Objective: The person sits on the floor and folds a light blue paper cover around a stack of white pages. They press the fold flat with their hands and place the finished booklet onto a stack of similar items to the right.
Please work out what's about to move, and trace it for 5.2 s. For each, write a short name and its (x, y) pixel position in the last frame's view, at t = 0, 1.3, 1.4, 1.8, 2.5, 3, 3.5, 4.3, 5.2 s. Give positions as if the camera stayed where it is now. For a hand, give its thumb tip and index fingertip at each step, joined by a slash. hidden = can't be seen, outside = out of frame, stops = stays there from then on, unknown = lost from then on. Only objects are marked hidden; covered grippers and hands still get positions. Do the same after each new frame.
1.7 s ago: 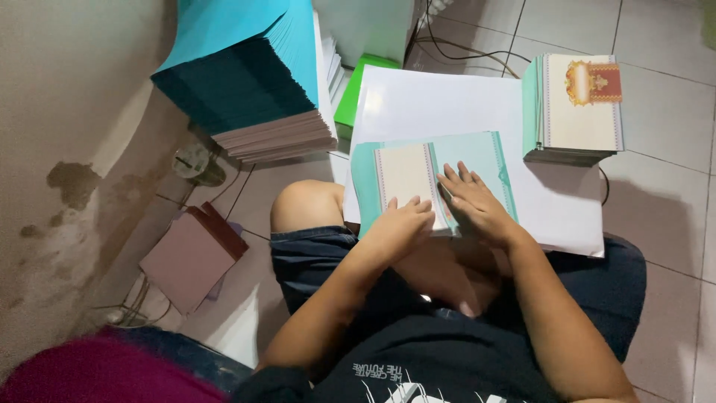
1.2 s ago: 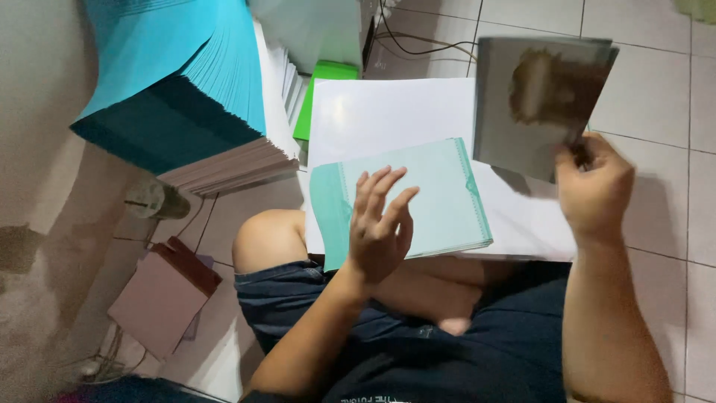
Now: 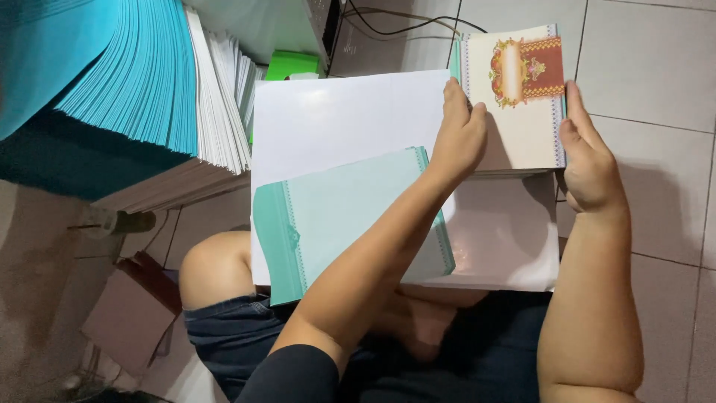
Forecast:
folded cream and teal card: (512, 101) (498, 111) stops
stack of unfolded light blue sheets: (347, 218) (308, 279) (288, 289) (234, 334) (245, 313) (252, 307) (211, 323) (253, 291) outside
left hand: (475, 105)/(451, 82) (328, 291)/(337, 280) (336, 325)/(323, 269) (193, 241)/(206, 213) (226, 242)/(232, 219) (248, 234)/(257, 211) (256, 244)/(265, 223) (259, 222)/(187, 200) (355, 246)/(352, 212)
right hand: (568, 120)/(572, 88) (418, 228)/(414, 211) (399, 244)/(400, 210) (433, 258)/(445, 220) (434, 226)/(446, 203) (432, 229)/(449, 213) (433, 210)/(443, 216) (422, 200)/(424, 203) (369, 249)/(407, 209)

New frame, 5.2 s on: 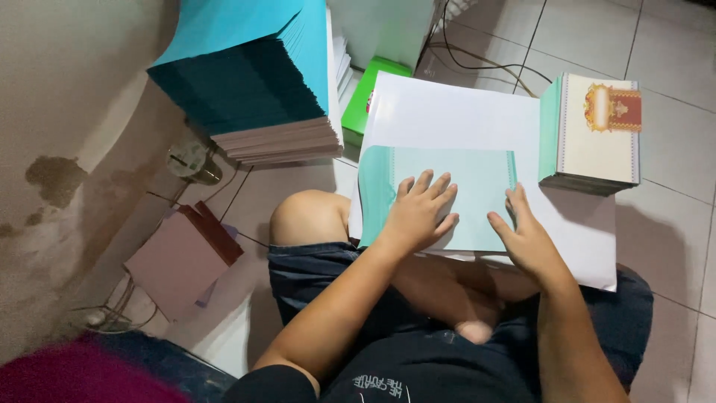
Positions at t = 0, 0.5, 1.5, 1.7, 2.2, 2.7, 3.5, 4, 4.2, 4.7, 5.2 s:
cream and teal card: hidden (440, 198) (451, 193) (425, 194) (411, 196) (411, 195) (410, 197) (417, 209) (428, 177) (444, 196) (415, 211)
left hand: (456, 215)/(456, 187) (454, 214)/(456, 187) (456, 205)/(453, 194) (404, 177)/(434, 170) (444, 197)/(447, 171) (438, 193)/(436, 164) (447, 201)/(465, 178) (438, 185)/(442, 168) (400, 157)/(401, 156) (411, 191)/(401, 154) (432, 201)/(433, 167)
right hand: (488, 211)/(514, 189) (499, 210)/(516, 199) (502, 201)/(476, 191) (446, 231)/(450, 198) (444, 222)/(448, 188) (442, 232)/(449, 200) (456, 231)/(459, 200) (508, 219)/(505, 190) (498, 217)/(504, 186) (463, 209)/(490, 185) (454, 244)/(441, 224)

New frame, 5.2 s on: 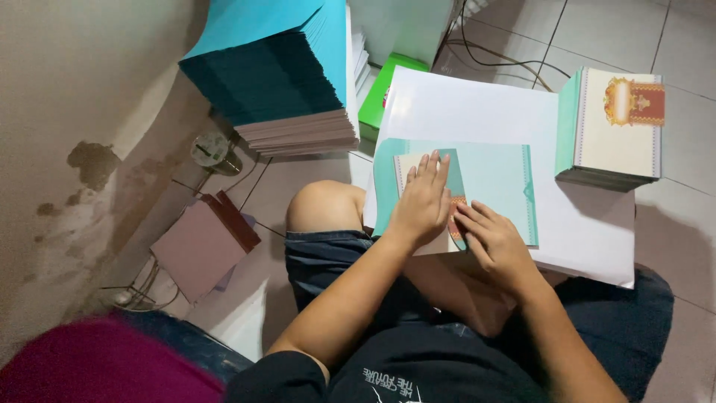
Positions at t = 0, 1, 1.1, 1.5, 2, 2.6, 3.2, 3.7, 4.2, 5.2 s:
cream and teal card: (430, 201) (433, 204) (432, 201) (433, 198) (443, 195) (427, 198) (425, 199) (425, 200) (443, 190) (628, 122)
left hand: (447, 191)/(448, 158) (443, 189)/(442, 159) (442, 187)/(443, 159) (427, 186)/(435, 156) (443, 194)/(455, 188) (443, 189)/(439, 159) (439, 189)/(431, 158) (444, 193)/(436, 161) (444, 238)/(466, 221) (475, 218)/(475, 183)
right hand: (468, 234)/(455, 214) (456, 179)/(444, 153) (460, 190)/(448, 161) (447, 235)/(463, 200) (496, 202)/(486, 189) (448, 196)/(445, 166) (451, 210)/(451, 179) (455, 217)/(457, 185) (481, 224)/(485, 180) (669, 154)/(696, 151)

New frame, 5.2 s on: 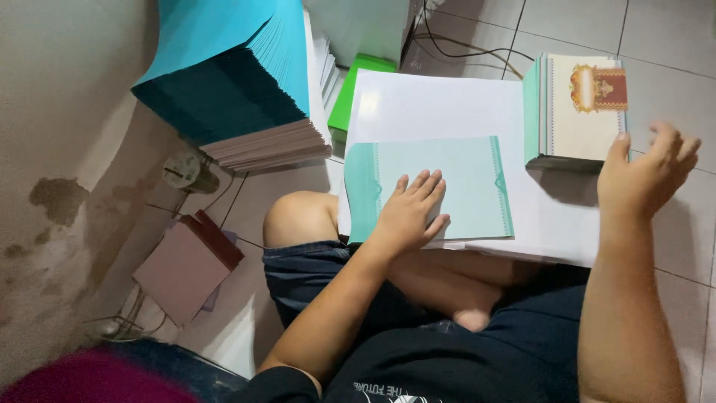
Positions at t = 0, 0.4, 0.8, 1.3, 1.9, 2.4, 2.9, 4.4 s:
cream and teal card: (431, 190) (431, 190) (412, 184) (395, 190) (398, 191) (398, 193) (397, 192) (405, 199)
left hand: (446, 217)/(444, 182) (444, 210)/(441, 182) (435, 210)/(431, 181) (422, 191)/(417, 165) (426, 194)/(418, 163) (410, 187)/(412, 161) (401, 194)/(405, 162) (424, 197)/(419, 171)
right hand: (628, 136)/(653, 131) (481, 208)/(506, 193) (455, 220)/(433, 197) (444, 231)/(434, 200) (442, 214)/(432, 184) (440, 196)/(430, 165) (438, 224)/(445, 201) (443, 218)/(428, 194)

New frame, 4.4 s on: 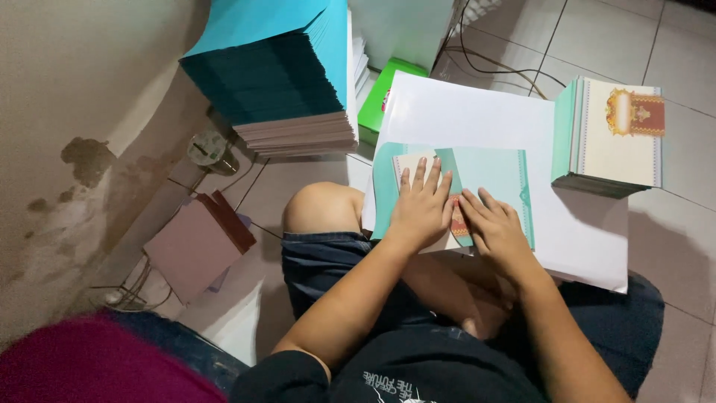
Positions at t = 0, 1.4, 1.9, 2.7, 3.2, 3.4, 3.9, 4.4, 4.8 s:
cream and teal card: (432, 201) (444, 196) (429, 201) (426, 200) (429, 200) (434, 200) (470, 205) (640, 126) (624, 129)
left hand: (454, 200)/(451, 174) (438, 202)/(464, 189) (444, 199)/(440, 167) (438, 190)/(426, 161) (440, 192)/(430, 164) (447, 263)/(452, 198) (452, 222)/(462, 225) (465, 203)/(479, 188) (463, 204)/(470, 188)
right hand: (469, 224)/(456, 198) (479, 208)/(479, 193) (460, 233)/(458, 205) (447, 198)/(449, 169) (457, 224)/(457, 193) (475, 223)/(468, 191) (489, 227)/(480, 208) (661, 158)/(665, 172) (649, 151)/(668, 147)

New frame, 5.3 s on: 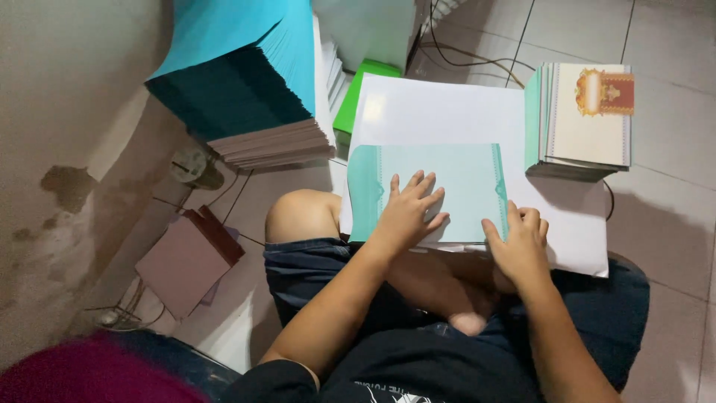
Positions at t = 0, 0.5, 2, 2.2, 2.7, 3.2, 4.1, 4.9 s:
cream and teal card: (428, 193) (416, 189) (402, 192) (399, 190) (394, 208) (415, 190) (412, 191) (409, 190)
left hand: (447, 213)/(447, 191) (425, 194)/(431, 186) (421, 190)/(420, 164) (427, 208)/(448, 184) (417, 183)/(415, 176) (410, 193)/(416, 163) (422, 192)/(421, 163) (412, 185)/(415, 154)
right hand: (484, 223)/(509, 205) (436, 233)/(429, 205) (427, 185)/(432, 158) (469, 195)/(461, 171) (497, 191)/(480, 173) (463, 199)/(463, 181) (450, 237)/(438, 202) (424, 231)/(442, 198)

